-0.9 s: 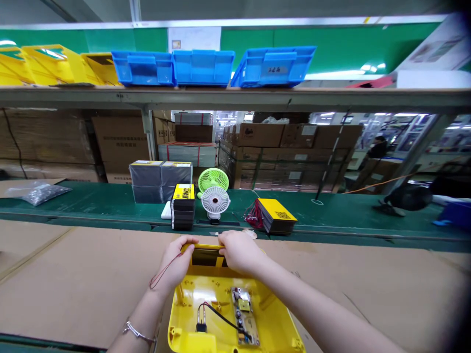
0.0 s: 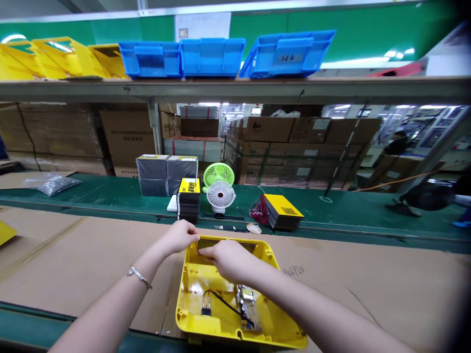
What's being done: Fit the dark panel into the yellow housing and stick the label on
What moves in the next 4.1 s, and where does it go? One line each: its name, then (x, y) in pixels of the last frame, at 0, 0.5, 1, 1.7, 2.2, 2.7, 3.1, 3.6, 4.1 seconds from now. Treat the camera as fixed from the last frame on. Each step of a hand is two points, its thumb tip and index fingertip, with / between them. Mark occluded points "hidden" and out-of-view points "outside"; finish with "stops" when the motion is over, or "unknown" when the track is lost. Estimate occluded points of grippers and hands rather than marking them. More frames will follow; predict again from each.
yellow plastic housing: (235, 292) (239, 292) (241, 284) (232, 269) (233, 269) (233, 269) (232, 273) stops
dark panel with yellow QR face and wire: (223, 250) (222, 248) (228, 231) (228, 249) (228, 250) stops
yellow printed adhesive label: (190, 185) (190, 185) (190, 185) (190, 185) (192, 183) (190, 190) (190, 187) (192, 188) (192, 151)
left hand: (198, 236)/(200, 238) (191, 240)/(199, 240) (187, 236)/(198, 236) (212, 244)/(204, 224) (200, 200)/(193, 188) (182, 198)/(187, 198) (179, 190)/(182, 191) (183, 192)/(184, 191) (172, 167)/(165, 165)
right hand: (214, 259)/(201, 258) (228, 250)/(225, 253) (265, 237)/(257, 236) (245, 257)/(245, 224) (249, 229)/(242, 227) (249, 229)/(243, 228) (249, 232)/(244, 228) (248, 233)/(244, 229) (245, 239)/(243, 228)

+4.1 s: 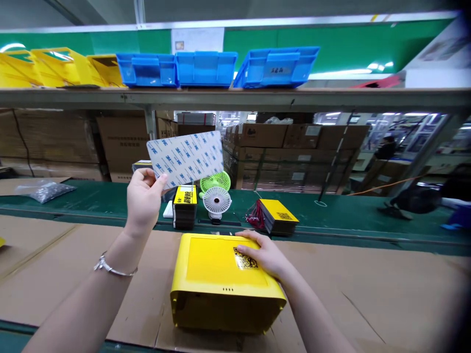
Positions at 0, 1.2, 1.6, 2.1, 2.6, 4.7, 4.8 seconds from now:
yellow printed adhesive label: (186, 159) (229, 311) (216, 300) (222, 298) (226, 302) (215, 277) (227, 289)
left hand: (165, 175)/(159, 172) (211, 284)/(242, 277) (196, 271)/(239, 279) (214, 288)/(238, 276) (222, 291)/(245, 291) (185, 259)/(201, 224) (205, 274)/(206, 229)
right hand: (240, 246)/(239, 235) (242, 275)/(236, 275) (253, 283)/(246, 285) (238, 272)/(236, 261) (242, 277)/(247, 279) unknown

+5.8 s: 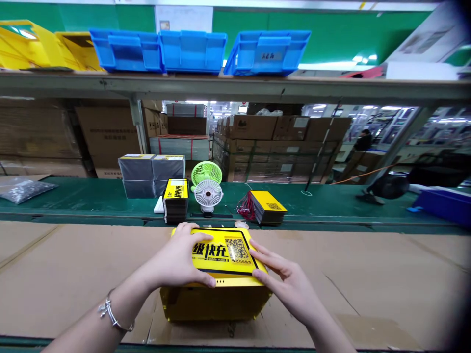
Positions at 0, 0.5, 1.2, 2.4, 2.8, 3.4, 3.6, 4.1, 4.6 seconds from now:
yellow plastic housing: (217, 277) (215, 273) (217, 272) (222, 267) (285, 252) (435, 240) (415, 231) stops
yellow printed adhesive label: (218, 252) (214, 252) (211, 252) (217, 227) hidden hidden hidden hidden hidden
left hand: (214, 289)/(214, 238) (185, 269)/(184, 233) (191, 269)/(191, 231) (182, 289)/(173, 252) (224, 271)/(230, 266) (221, 268)/(222, 271) stops
right hand: (256, 270)/(250, 249) (251, 261)/(247, 225) (234, 262)/(230, 230) unknown

